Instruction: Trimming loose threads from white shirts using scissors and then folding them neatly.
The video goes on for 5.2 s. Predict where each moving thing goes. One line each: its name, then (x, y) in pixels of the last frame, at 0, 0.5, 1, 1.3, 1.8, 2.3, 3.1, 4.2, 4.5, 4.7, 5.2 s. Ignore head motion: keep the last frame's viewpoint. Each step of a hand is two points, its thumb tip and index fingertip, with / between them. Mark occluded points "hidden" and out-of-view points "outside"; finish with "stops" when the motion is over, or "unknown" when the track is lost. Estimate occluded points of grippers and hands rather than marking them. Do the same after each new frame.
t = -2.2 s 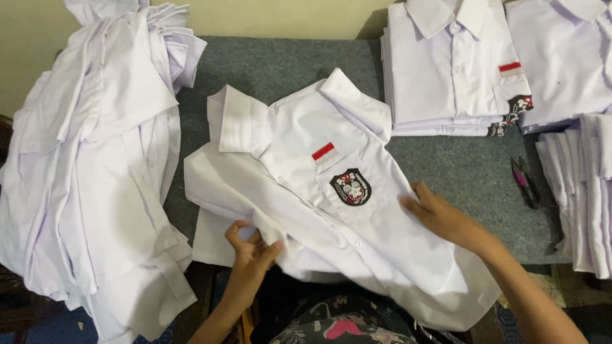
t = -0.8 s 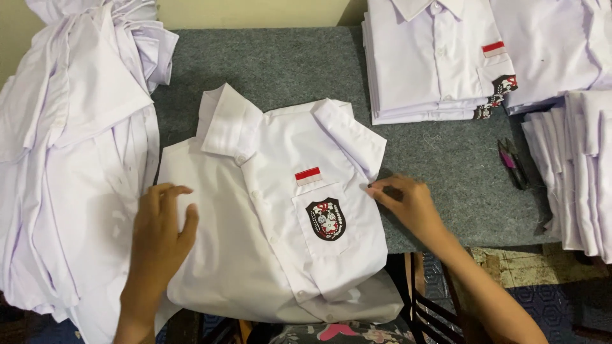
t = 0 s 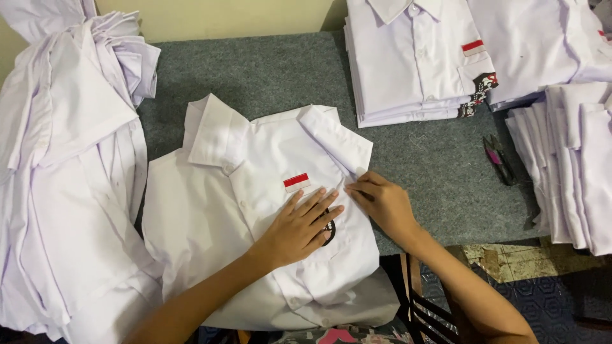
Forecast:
white short-sleeved uniform shirt with badge: (260, 227) (261, 226) (259, 227) (300, 211) (343, 206) (340, 211) (328, 203) (319, 222) stops
left hand: (330, 233)/(343, 207) (235, 178)/(239, 162) (180, 152)/(181, 151) (197, 125)/(198, 125) (220, 146)/(197, 167) (144, 178)/(149, 179) (220, 240)/(212, 263) (210, 251)/(204, 257) (213, 267)/(197, 261) (228, 244)/(215, 246) (311, 199)/(299, 167)
right hand: (350, 191)/(350, 187) (392, 157)/(400, 147) (392, 128)/(388, 125) (543, 139)/(551, 107) (527, 138)/(538, 140) (547, 120)/(554, 123) (456, 200)/(454, 212) (427, 248)/(440, 236) (430, 259)/(436, 254) (425, 245)/(430, 238) (320, 216)/(317, 186)

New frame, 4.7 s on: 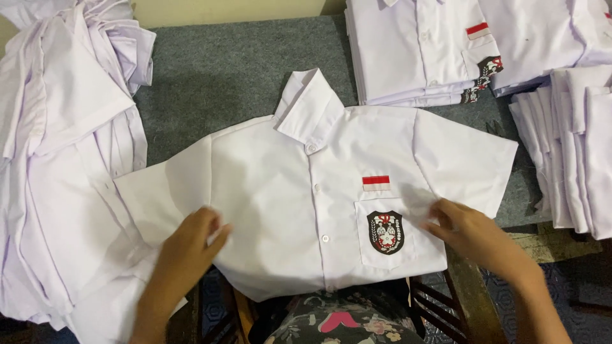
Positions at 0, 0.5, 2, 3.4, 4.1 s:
left hand: (229, 230)/(215, 232) (312, 185)/(299, 152) (199, 170)/(195, 144) (305, 93)/(311, 94) (337, 115)/(328, 100)
right hand: (426, 229)/(431, 222) (320, 201)/(317, 172) (430, 152)/(428, 129) (342, 93)/(335, 92) (331, 97)/(337, 94)

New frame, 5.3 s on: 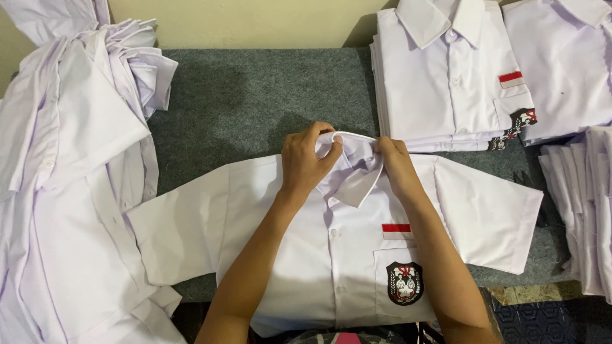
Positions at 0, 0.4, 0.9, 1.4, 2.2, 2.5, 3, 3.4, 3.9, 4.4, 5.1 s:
left hand: (339, 138)/(332, 134) (322, 150)/(326, 137) (321, 137)/(317, 134) (316, 125)/(312, 128) (323, 125)/(327, 127) (348, 158)/(354, 146) (343, 150)/(348, 142) (347, 148)/(346, 146) (337, 148)/(332, 141) (310, 151)/(304, 166) (326, 147)/(301, 174)
right hand: (375, 149)/(374, 157) (373, 152)/(377, 160) (369, 156)/(377, 157) (372, 155)/(362, 156) (365, 146)/(366, 175) (380, 140)/(377, 166) (372, 139)/(373, 164) (361, 147)/(364, 173) (372, 138)/(373, 153) (365, 153)/(359, 138) (343, 164)/(345, 165)

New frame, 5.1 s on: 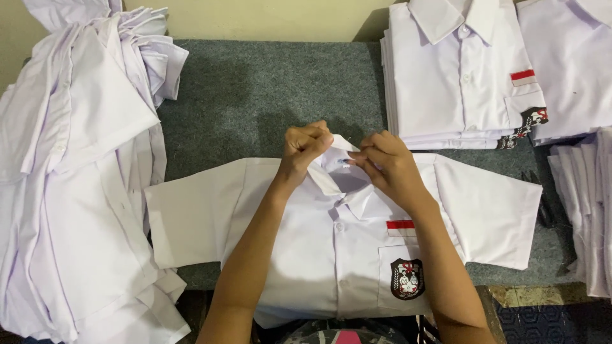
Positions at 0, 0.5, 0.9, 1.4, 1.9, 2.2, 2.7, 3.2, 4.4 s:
left hand: (333, 138)/(307, 166) (344, 156)/(335, 129) (333, 139)/(334, 139) (326, 157)/(325, 155) (324, 134)/(332, 141) (323, 139)/(328, 136) (336, 144)/(337, 145) (323, 132)/(322, 141) (312, 137)/(318, 132)
right hand: (350, 158)/(351, 159) (352, 157)/(351, 162) (353, 158)/(356, 166) (360, 152)/(359, 158) (369, 147)/(368, 154) (371, 147)/(368, 154) (353, 153)/(353, 145) (332, 165)/(343, 169) (319, 197)/(335, 192)

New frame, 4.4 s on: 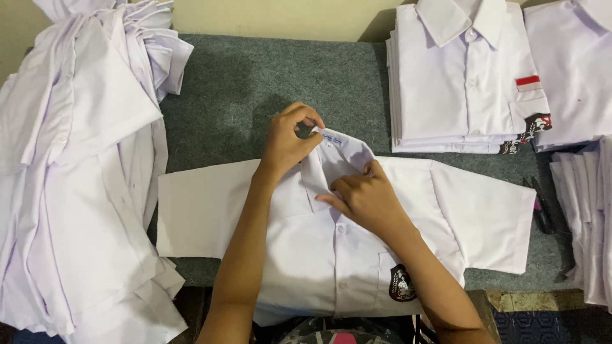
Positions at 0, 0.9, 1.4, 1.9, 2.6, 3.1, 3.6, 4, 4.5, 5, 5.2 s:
left hand: (316, 135)/(322, 129) (299, 176)/(304, 171) (286, 148)/(284, 143) (346, 170)/(326, 138) (312, 147)/(309, 121) (319, 135)/(320, 121) (320, 130)/(322, 122) (323, 125)/(318, 127) (323, 118)/(314, 140) (307, 111)/(302, 145) (302, 111)/(312, 135)
right hand: (322, 195)/(337, 190) (375, 156)/(379, 155) (406, 142)/(410, 145) (350, 165)/(360, 133) (343, 160)/(350, 135) (319, 137)/(323, 132) (324, 133)/(324, 125) (361, 112)/(354, 103) (358, 111)/(370, 125) (362, 124)/(372, 139) (368, 116)/(376, 141)

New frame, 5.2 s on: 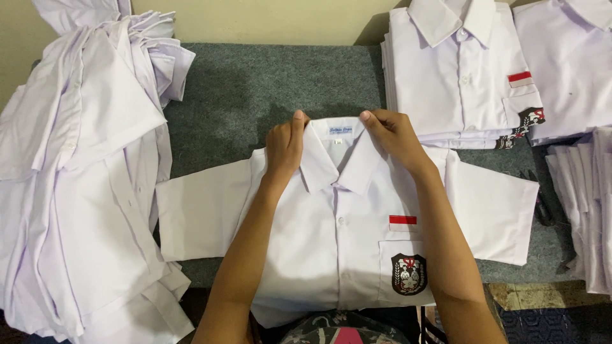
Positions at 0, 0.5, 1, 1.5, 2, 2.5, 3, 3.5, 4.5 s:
white short-sleeved uniform shirt with badge: (341, 242) (342, 241) (341, 241) (341, 242) (342, 242) (341, 242) (341, 247) (340, 239) (332, 232)
left hand: (299, 112)/(309, 136) (305, 112)/(305, 133) (299, 109)/(311, 128) (323, 122)/(322, 129) (316, 118)/(316, 136) (313, 117)/(312, 131) (295, 153)/(286, 161) (278, 133)/(270, 133) (415, 188)/(433, 173)
right hand: (363, 115)/(372, 139) (365, 98)/(368, 135) (373, 97)/(358, 119) (357, 116)/(356, 122) (352, 121)/(352, 133) (360, 138)/(382, 149) (394, 157)/(401, 157) (426, 155)/(444, 144) (517, 173)/(531, 176)

